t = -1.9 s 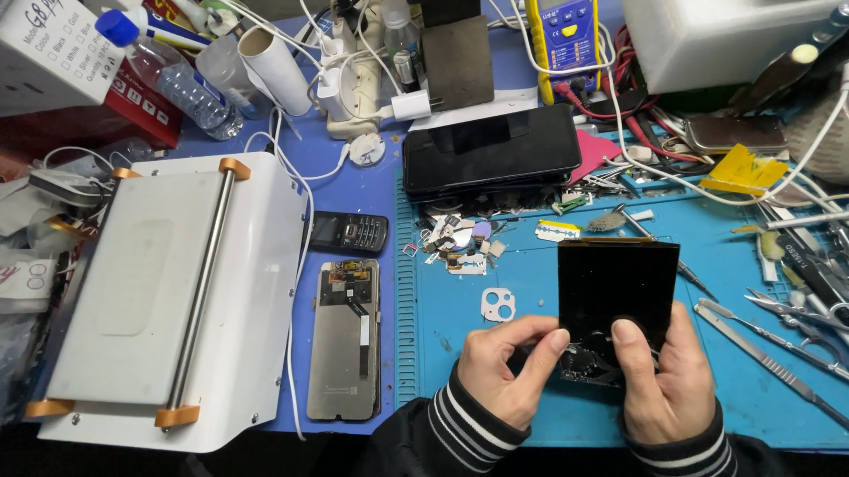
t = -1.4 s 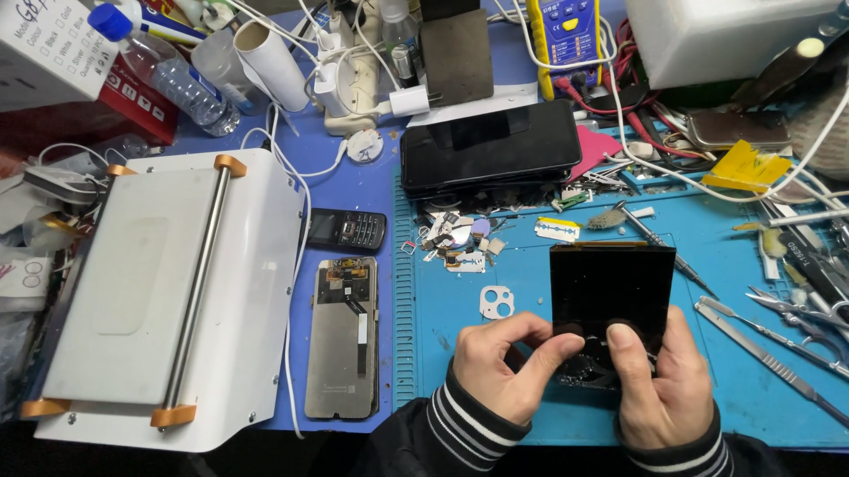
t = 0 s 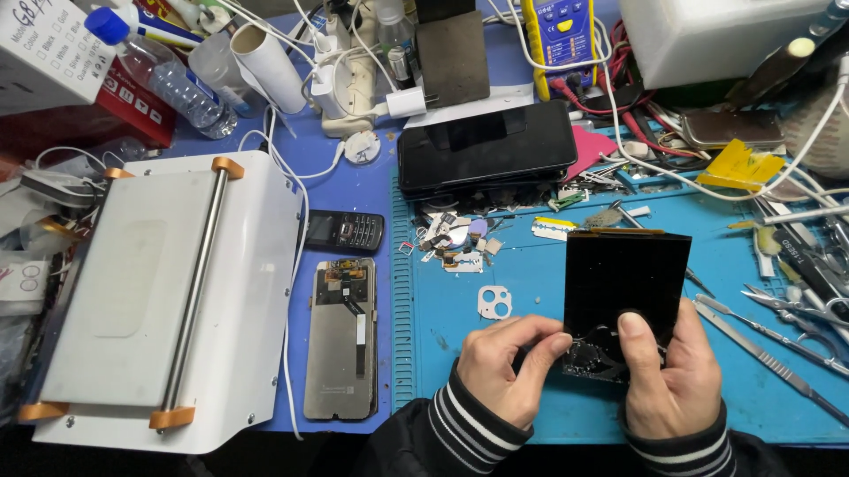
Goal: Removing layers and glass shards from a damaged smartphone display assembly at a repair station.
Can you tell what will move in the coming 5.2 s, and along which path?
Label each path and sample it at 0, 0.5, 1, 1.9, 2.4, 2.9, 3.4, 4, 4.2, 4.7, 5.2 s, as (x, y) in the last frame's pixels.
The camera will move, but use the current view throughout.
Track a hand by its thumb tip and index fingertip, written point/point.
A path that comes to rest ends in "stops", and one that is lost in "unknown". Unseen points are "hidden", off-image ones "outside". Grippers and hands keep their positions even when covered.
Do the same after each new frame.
cracked black phone display panel: (620, 309) (614, 313) (611, 311) (666, 278) (676, 282) (677, 277) (675, 280) (673, 283) (672, 283) (683, 280) (670, 274)
left hand: (563, 340)/(562, 342) (574, 343)/(568, 327) (561, 343)/(564, 350) (550, 331)/(552, 313) (546, 329)/(553, 314) (572, 353)/(568, 305) (565, 342)/(564, 326) (563, 339)/(570, 327) (552, 348)/(563, 343) (553, 338)/(559, 327) (437, 302)/(496, 321)
right hand: (630, 325)/(629, 287) (625, 329)/(627, 283) (624, 325)/(616, 300) (668, 310)/(664, 267) (677, 313)/(672, 275) (680, 312)/(675, 276) (672, 317)/(671, 280) (673, 320)/(676, 276) (672, 321)/(674, 278) (675, 315)/(674, 280) (677, 316)/(678, 275)

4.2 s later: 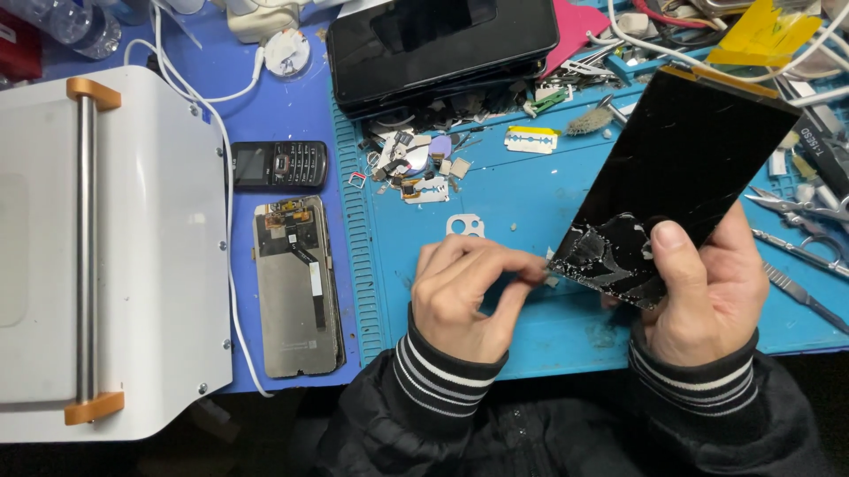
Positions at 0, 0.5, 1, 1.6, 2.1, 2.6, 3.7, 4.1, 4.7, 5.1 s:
cracked black phone display panel: (670, 189) (682, 185) (667, 178) (642, 174) (583, 214) (601, 225) (592, 233) (585, 228) (590, 232) (577, 230)
left hand: (526, 281)/(538, 276) (527, 270)/(533, 258) (377, 247)/(455, 261) (461, 237)/(438, 206) (517, 263)/(519, 252) (533, 282)/(532, 268) (534, 284)/(541, 274) (521, 272)/(522, 261) (530, 283)/(534, 275) (514, 264)/(514, 247)
right hand: (665, 236)/(671, 183) (671, 229)/(672, 185) (673, 229)/(676, 179) (654, 223)/(651, 170) (622, 238)/(595, 205) (567, 269)/(587, 229) (576, 261)/(588, 201) (582, 263)/(587, 191) (571, 274)/(594, 202) (576, 275)/(589, 225)

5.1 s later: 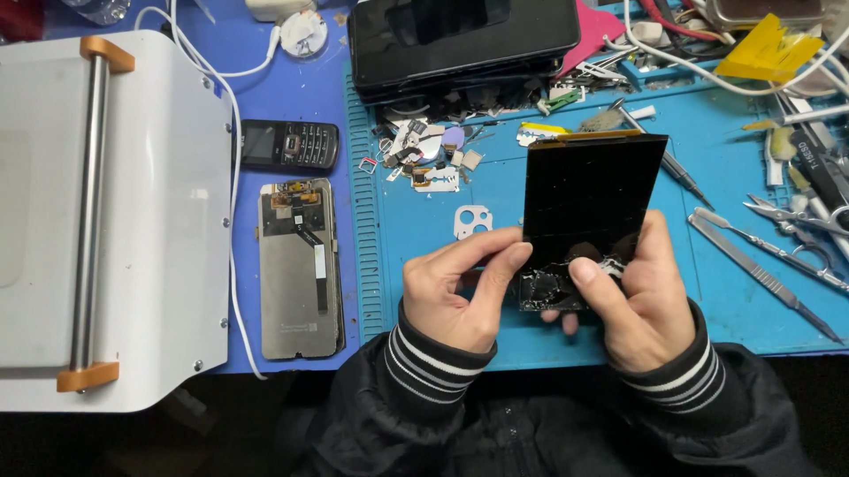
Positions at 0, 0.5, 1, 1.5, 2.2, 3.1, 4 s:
left hand: (524, 255)/(523, 239) (520, 254)/(520, 238) (523, 257)/(521, 242) (524, 259)/(520, 241) (517, 249)/(519, 235) (522, 246)/(523, 246) (539, 268)/(538, 265)
right hand: (581, 271)/(596, 223) (571, 267)/(582, 214) (571, 266)/(586, 221) (566, 267)/(583, 215) (571, 266)/(576, 224) (573, 269)/(577, 215) (585, 255)/(582, 194)

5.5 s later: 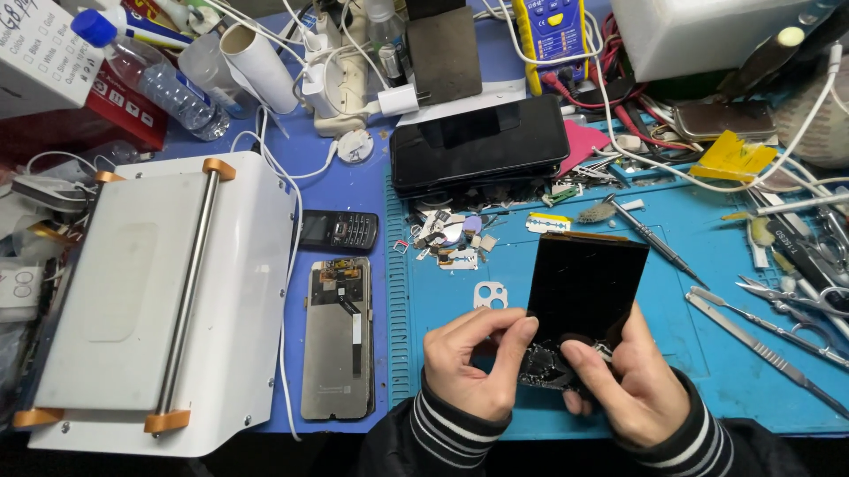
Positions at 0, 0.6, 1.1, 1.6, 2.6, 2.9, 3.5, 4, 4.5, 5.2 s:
cracked black phone display panel: (580, 314) (581, 318) (546, 284) (568, 303) stops
right hand: (574, 355)/(580, 280) (585, 342)/(584, 276) (596, 335)/(570, 311) (585, 340)/(560, 294) (598, 340)/(560, 297) (576, 337)/(557, 309) (579, 336)/(555, 319) (587, 331)/(563, 332) (580, 341)/(568, 346) (591, 335)/(562, 319)

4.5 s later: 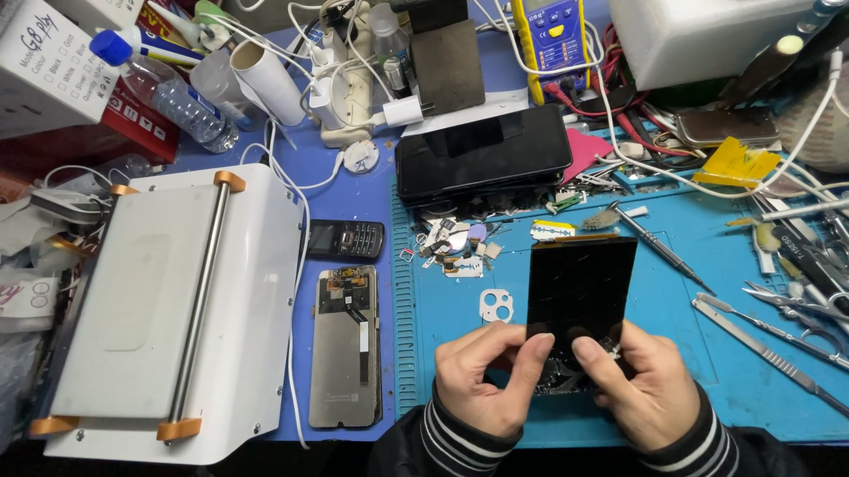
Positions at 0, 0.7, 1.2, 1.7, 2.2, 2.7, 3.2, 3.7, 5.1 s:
cracked black phone display panel: (577, 317) (571, 317) (569, 306) (564, 304) (568, 305) (557, 296) (568, 317) (565, 315) (525, 339)
left hand: (546, 343)/(539, 352) (545, 339)/(539, 351) (542, 336)/(538, 344) (538, 330)/(537, 337) (543, 334)/(540, 335) (530, 324)/(530, 336) (538, 335)/(534, 349) (538, 336)/(532, 351) (529, 328)/(513, 370)
right hand: (587, 348)/(574, 353) (597, 342)/(568, 325) (584, 345)/(571, 333) (640, 342)/(570, 314) (588, 340)/(582, 348) (636, 344)/(569, 309) (609, 347)/(575, 337) (605, 341)/(567, 323) (581, 355)/(567, 365)

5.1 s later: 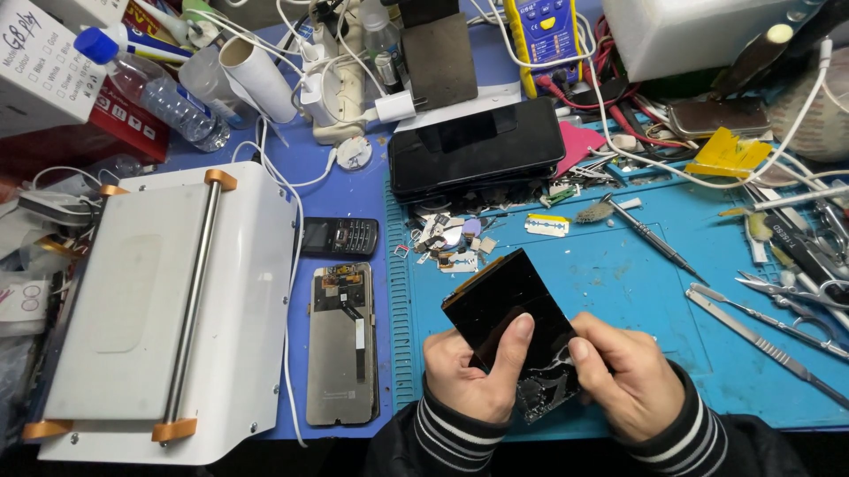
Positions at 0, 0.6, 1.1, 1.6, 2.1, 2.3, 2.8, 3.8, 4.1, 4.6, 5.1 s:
cracked black phone display panel: (520, 334) (518, 335) (520, 335) (515, 330) (506, 321) (515, 327) (499, 321) (509, 325) (498, 319) (507, 323) (518, 325)
left hand: (524, 323)/(509, 365) (520, 322)/(506, 366) (521, 326)/(512, 358) (525, 325)/(513, 362) (511, 317)/(499, 360) (524, 324)/(513, 358) (502, 316)/(494, 360) (519, 323)/(508, 357) (505, 315)/(496, 353) (515, 317)/(506, 349) (530, 326)/(522, 345)
right hand: (576, 348)/(562, 359) (573, 357)/(556, 355) (570, 349)/(554, 354) (574, 340)/(569, 360) (596, 339)/(562, 339) (569, 341)/(569, 360) (577, 352)/(564, 335) (571, 340)/(570, 348) (573, 344)/(557, 334) (572, 340)/(567, 346) (577, 340)/(563, 332)

